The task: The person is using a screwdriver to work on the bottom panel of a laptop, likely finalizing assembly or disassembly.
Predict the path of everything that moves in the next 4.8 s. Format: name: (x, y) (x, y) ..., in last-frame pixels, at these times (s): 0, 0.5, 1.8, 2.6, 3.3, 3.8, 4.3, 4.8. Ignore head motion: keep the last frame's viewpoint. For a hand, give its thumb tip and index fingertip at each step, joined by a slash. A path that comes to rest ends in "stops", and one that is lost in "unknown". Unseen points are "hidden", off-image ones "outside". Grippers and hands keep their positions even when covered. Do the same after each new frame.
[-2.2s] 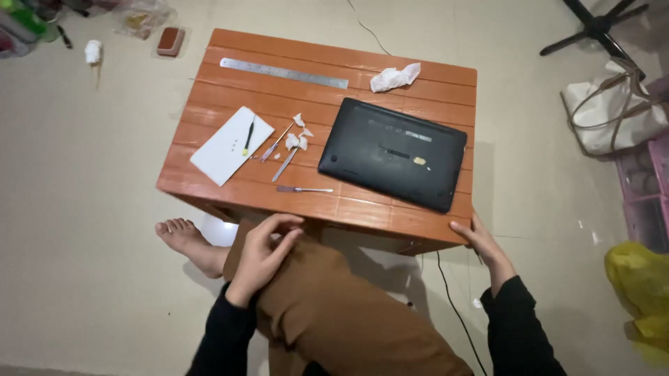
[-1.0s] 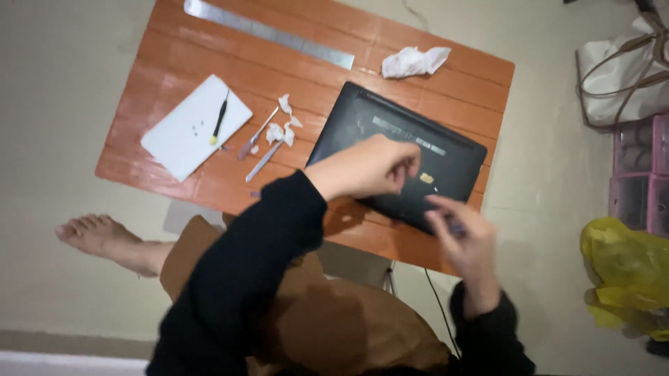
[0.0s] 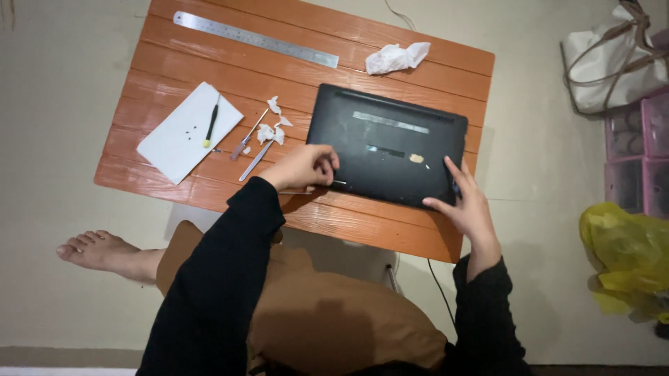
black screwdriver with blue cap: (457, 191) (461, 194) (378, 214) (372, 200) (364, 201) (369, 207) stops
left hand: (325, 187)/(333, 173) (348, 182)/(351, 185) (351, 202)/(361, 181) (351, 169)/(356, 154) (348, 185)/(349, 155) stops
right hand: (422, 203)/(444, 156) (437, 190)/(457, 168) (363, 203)/(361, 195) (362, 195)/(360, 193) (359, 197)/(359, 195) (364, 201)/(365, 198) stops

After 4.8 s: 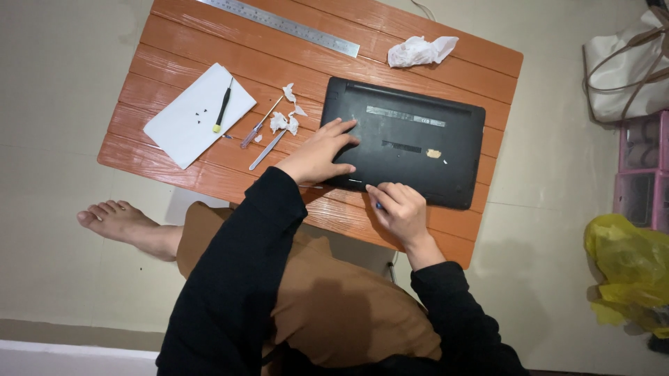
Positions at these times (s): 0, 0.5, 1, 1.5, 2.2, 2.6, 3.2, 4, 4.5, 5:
black laptop: (401, 143) (401, 143) (401, 143) (401, 143) (401, 143) (401, 143) (401, 150) (406, 151) (407, 158) (397, 155)
black screwdriver with blue cap: (376, 203) (376, 200) (396, 202) (290, 316) (438, 119) (494, 44) (453, 154) (451, 158) (499, 172) (456, 187)
left hand: (352, 172)/(356, 144) (352, 172)/(356, 144) (350, 168)/(354, 141) (306, 71)/(313, 56) (438, 259)/(433, 262) outside (354, 153)/(336, 135) (346, 155)/(333, 141) (352, 141)/(370, 113) (361, 162)/(357, 107)
right hand: (372, 194)/(372, 192) (370, 192)/(371, 188) (386, 189)/(382, 184) (263, 324)/(268, 304) outside/(648, 89) outside/(482, 9) (483, 124)/(468, 127) (484, 130)/(463, 135) (547, 152)/(524, 149) (482, 171)/(465, 183)

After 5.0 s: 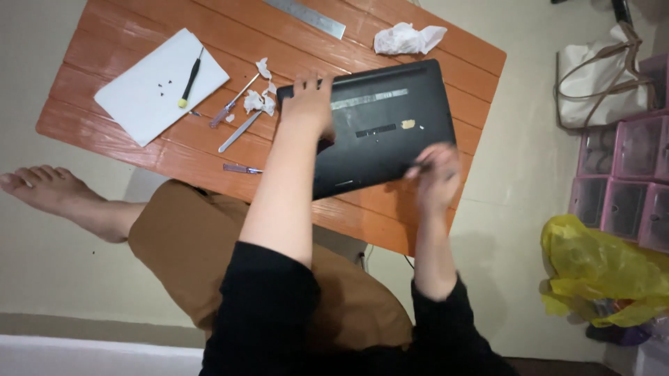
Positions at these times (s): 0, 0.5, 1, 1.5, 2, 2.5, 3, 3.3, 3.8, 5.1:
black screwdriver with blue cap: (425, 165) (390, 209) (385, 202) (385, 202) (383, 201) (384, 203) (381, 197) (398, 191) (391, 194) (386, 190)
right hand: (451, 150)/(434, 161) (388, 198)/(387, 213) (386, 190)/(379, 202) (386, 188)/(381, 203) (384, 188)/(377, 201) (385, 189)/(381, 208) (375, 195)/(377, 198) (399, 192)/(403, 185) (394, 189)/(394, 185) (393, 191)/(387, 180)

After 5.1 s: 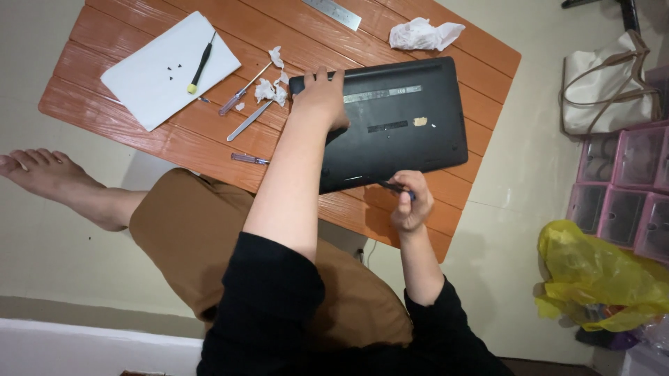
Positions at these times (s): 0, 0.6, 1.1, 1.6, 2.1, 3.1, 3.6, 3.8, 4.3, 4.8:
black screwdriver with blue cap: (396, 189) (396, 188) (393, 183) (392, 184) (387, 184) (380, 182) (381, 191) (385, 188) (388, 188) (383, 186)
left hand: (341, 126)/(337, 70) (352, 146)/(337, 65) (351, 148)/(336, 70) stops
right hand: (404, 190)/(398, 179) (410, 195)/(390, 173) (387, 185)/(400, 163) (387, 181)/(396, 182) (384, 185)/(387, 188) (381, 186)/(383, 185) (382, 196)/(388, 199) (388, 193)/(393, 184) (389, 190)/(405, 193) (388, 193)/(397, 192)

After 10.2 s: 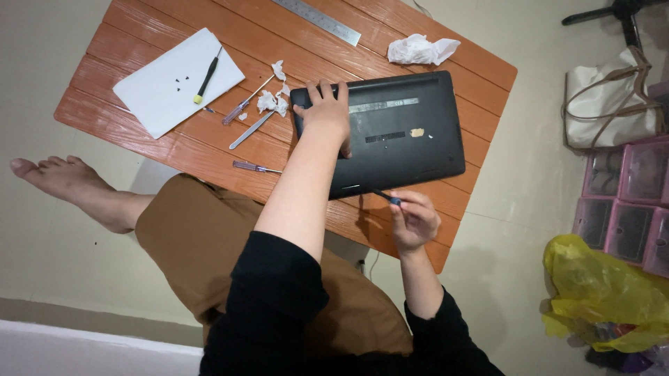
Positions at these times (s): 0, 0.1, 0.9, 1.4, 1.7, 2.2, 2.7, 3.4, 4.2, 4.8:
black screwdriver with blue cap: (386, 196) (384, 195) (384, 198) (390, 202) (385, 198) (379, 201) (394, 203) (433, 197) (435, 191) (425, 189)
left hand: (349, 158)/(339, 84) (348, 158)/(338, 84) (348, 158)/(338, 85) (349, 158)/(339, 84) (349, 159)/(338, 84) (348, 157)/(340, 83) (348, 158)/(337, 84) (356, 166)/(386, 120) (169, 70)/(169, 59) (193, 93)/(198, 84)
right hand: (391, 204)/(398, 203) (390, 204)/(396, 201) (387, 206)/(393, 206) (388, 205)/(406, 207) (391, 204)/(397, 204) (383, 212)/(385, 201) (418, 205)/(422, 209) (467, 178)/(451, 176) (462, 170)/(446, 174) (449, 164)/(430, 169)

